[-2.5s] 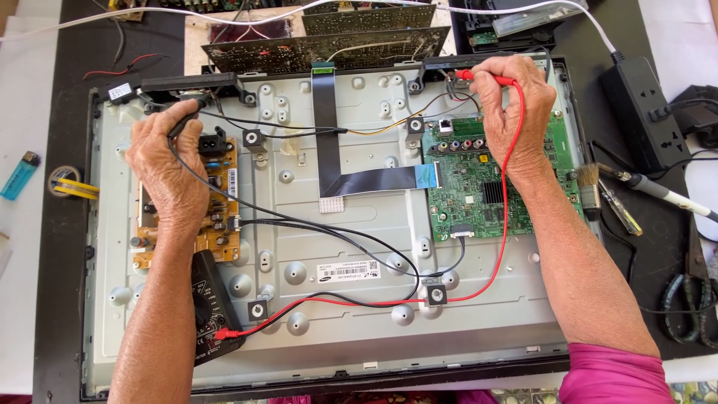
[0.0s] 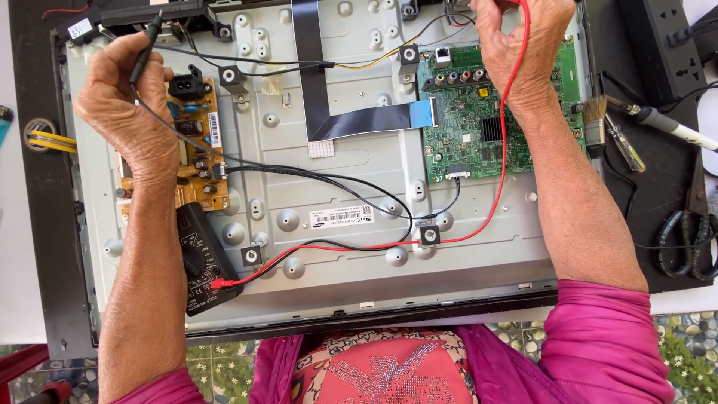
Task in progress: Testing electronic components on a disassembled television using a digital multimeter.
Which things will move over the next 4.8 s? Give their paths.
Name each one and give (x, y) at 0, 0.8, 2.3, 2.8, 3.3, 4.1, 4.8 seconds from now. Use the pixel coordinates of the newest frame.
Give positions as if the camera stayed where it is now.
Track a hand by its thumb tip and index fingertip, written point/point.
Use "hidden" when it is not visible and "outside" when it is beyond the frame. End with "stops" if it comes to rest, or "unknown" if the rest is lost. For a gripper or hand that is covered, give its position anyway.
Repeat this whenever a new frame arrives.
red multimeter probe: (499, 1) outside outside outside stops
left hand: (152, 52)/(146, 38) (150, 39)/(143, 53) (157, 35)/(148, 47) (156, 34)/(148, 50) (151, 44)/(148, 56) (148, 41)/(151, 24) (147, 31)/(148, 25)
right hand: outside/(480, 2) outside outside outside outside stops

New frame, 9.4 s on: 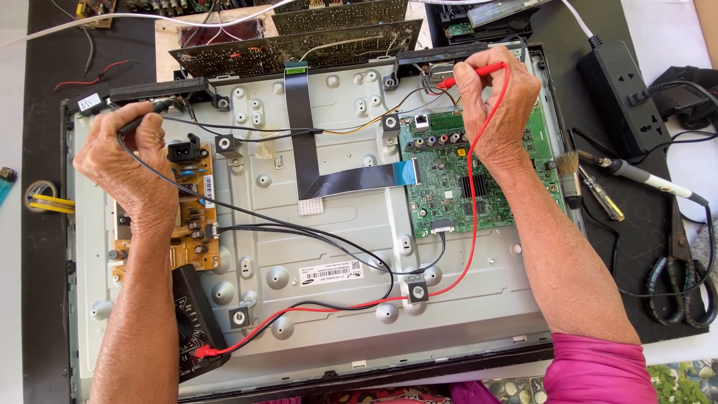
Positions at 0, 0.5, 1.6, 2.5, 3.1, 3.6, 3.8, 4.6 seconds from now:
right hand: (465, 61)/(467, 76) (452, 70)/(455, 82) (441, 73)/(450, 82) (460, 61)/(461, 73) (456, 66)/(458, 76) (463, 64)/(464, 79) (460, 65)/(459, 79) (455, 66)/(457, 77)

